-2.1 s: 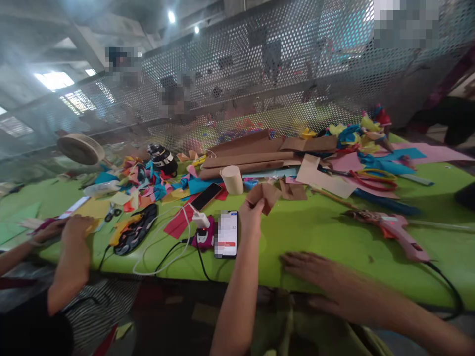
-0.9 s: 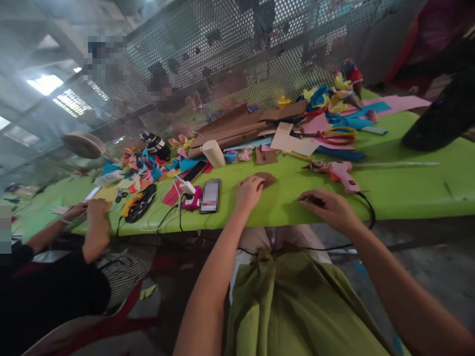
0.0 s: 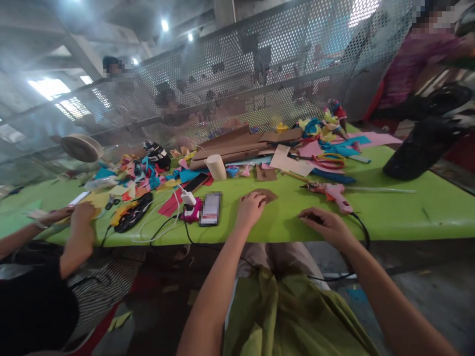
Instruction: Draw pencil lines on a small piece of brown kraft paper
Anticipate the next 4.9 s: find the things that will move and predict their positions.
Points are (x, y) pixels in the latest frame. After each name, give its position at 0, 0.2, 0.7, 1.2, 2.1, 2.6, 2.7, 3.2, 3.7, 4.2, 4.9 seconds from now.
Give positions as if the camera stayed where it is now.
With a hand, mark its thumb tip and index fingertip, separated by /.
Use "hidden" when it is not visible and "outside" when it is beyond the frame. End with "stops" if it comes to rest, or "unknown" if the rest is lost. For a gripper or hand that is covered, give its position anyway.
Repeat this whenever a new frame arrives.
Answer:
yellow pencil: (298, 177) (298, 177) (298, 177) (298, 177) (298, 177) (298, 177) (298, 177) (299, 171) (286, 183) (284, 187) (283, 190)
pink hot glue gun: (334, 192) (334, 192) (334, 192) (334, 193) (351, 180) stops
left hand: (263, 202)/(267, 199) (263, 201)/(266, 199) (264, 201)/(267, 198) (267, 212)/(269, 207) (274, 223)/(274, 210) (274, 223)/(275, 208) (274, 222)/(275, 208) (264, 217)/(268, 205) (252, 192)/(254, 195) (264, 190)/(261, 194) (263, 201)/(267, 189)
right hand: (301, 219)/(298, 219) (299, 218)/(297, 219) (295, 216)/(294, 219) (340, 199)/(342, 192) (296, 179)/(294, 178) (298, 176)/(290, 173) (297, 176)/(289, 172) (285, 168)/(285, 170) (274, 181)/(270, 180) (269, 185)/(271, 189) (275, 184)/(272, 187)

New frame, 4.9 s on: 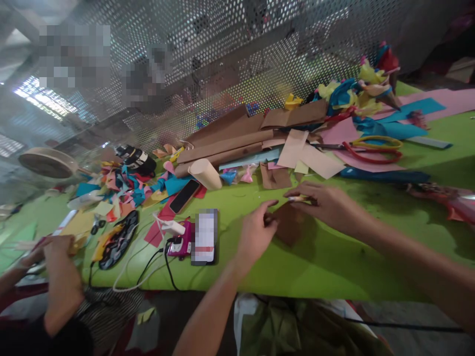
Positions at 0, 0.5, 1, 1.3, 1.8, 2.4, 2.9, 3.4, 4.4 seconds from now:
yellow pencil: (301, 199) (333, 186) (328, 178) (340, 178) (338, 179) (337, 196) (344, 196) (342, 194) (339, 209)
left hand: (275, 222)/(278, 203) (278, 234)/(273, 222) (277, 238)/(285, 224) (277, 236)/(286, 220) (281, 238)/(284, 219) (290, 246)/(293, 226) (291, 246)/(294, 227) (292, 246)/(294, 226) (284, 240)/(291, 222)
right hand: (292, 201)/(288, 204) (327, 168)/(310, 186) (316, 171)/(306, 180) (309, 179)/(313, 186) (305, 180)/(304, 184) (297, 199)/(310, 201) (299, 195)/(312, 199) (304, 191)/(312, 196) (302, 198)/(301, 201)

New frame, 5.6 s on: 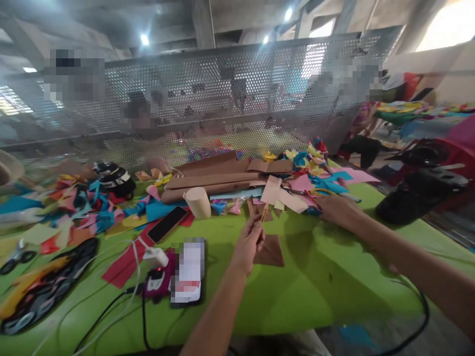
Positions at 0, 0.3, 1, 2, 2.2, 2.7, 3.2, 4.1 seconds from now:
yellow pencil: (263, 216) (262, 217) (260, 218) (271, 222) (271, 221) (250, 217) (248, 225) (260, 230)
blue utility knife: (318, 205) (313, 203) (290, 204) (302, 212) stops
left hand: (265, 221)/(266, 218) (263, 220)/(266, 219) (264, 222)/(262, 220) (276, 227)/(270, 227) (277, 228)/(267, 228) (262, 219)/(254, 221) (243, 215)/(238, 214) (251, 217)/(249, 218)
right hand: (312, 211)/(313, 205) (323, 206)/(318, 208) (297, 204)/(287, 204) (275, 212)/(273, 218) (276, 213)/(272, 216) (271, 219)/(268, 219) (264, 240)/(257, 233) (266, 243)/(258, 219)

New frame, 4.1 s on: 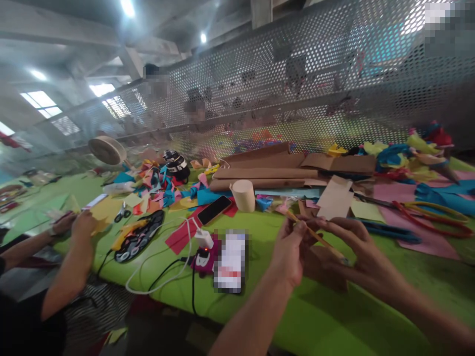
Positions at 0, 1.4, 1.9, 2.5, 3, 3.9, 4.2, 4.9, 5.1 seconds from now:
small brown kraft paper piece: (325, 267) (336, 267) stops
yellow pencil: (318, 237) (394, 247) (389, 249) (388, 250) (388, 249) (396, 254) (396, 259) (397, 252) (389, 253)
left hand: (308, 220)/(303, 221) (339, 292)/(337, 272) (340, 293)/(337, 270) (339, 291)/(332, 266) (339, 292)/(332, 266) (331, 287)/(332, 264) (336, 287)/(332, 264) (332, 288)/(332, 266) (331, 288)/(331, 267)
right hand: (323, 255)/(316, 225) (355, 240)/(362, 246) (350, 242)/(358, 249) (350, 241)/(359, 251) (350, 240)/(358, 250) (366, 257)/(373, 262) (368, 263)/(378, 270) (357, 246)/(357, 248) (350, 245)/(354, 251)

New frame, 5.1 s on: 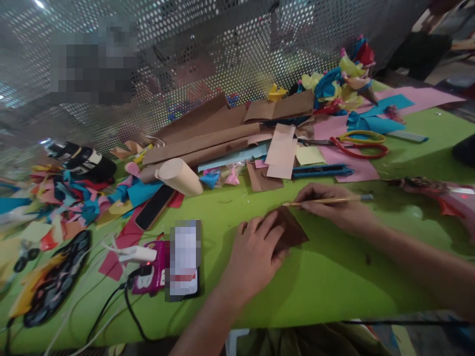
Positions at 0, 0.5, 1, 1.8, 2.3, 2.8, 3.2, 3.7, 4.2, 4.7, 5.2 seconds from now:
yellow pencil: (328, 201) (325, 201) (331, 204) (333, 207) (323, 201) (327, 204) (333, 213) (324, 201) (321, 205) (330, 219) (317, 206)
left hand: (285, 250)/(284, 227) (287, 250)/(284, 227) (285, 249)/(284, 226) (284, 250)/(284, 225) (287, 251)/(281, 227) (283, 248)/(281, 226) (275, 241)/(281, 226) (277, 243)/(280, 227) stops
right hand: (295, 205)/(300, 207) (294, 204)/(302, 209) (303, 210)/(310, 217) (308, 218)/(314, 221) (292, 205)/(301, 209) (297, 210)/(306, 216) (308, 226)/(318, 230) (292, 206)/(302, 210) (290, 210)/(301, 215) (304, 230)/(313, 235) (286, 207)/(295, 212)

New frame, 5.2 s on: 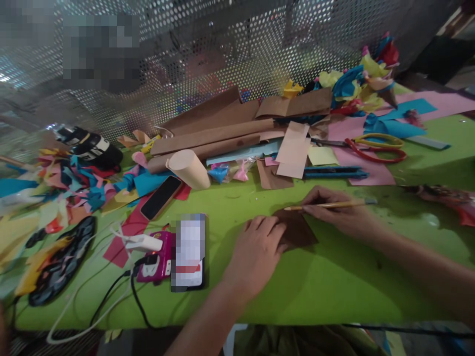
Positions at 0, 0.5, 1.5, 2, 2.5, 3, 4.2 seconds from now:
yellow pencil: (330, 206) (333, 210) (328, 206) (330, 214) (335, 229) (325, 210) (335, 235)
left hand: (282, 243)/(285, 228) (282, 245)/(283, 234) (279, 246)/(284, 235) (280, 247)/(281, 236) stops
right hand: (297, 205)/(306, 211) (302, 214)/(311, 221) (295, 206)/(302, 212) (297, 217)/(307, 224) (302, 238)/(315, 244) (294, 210)/(300, 215) (300, 245)/(310, 250)

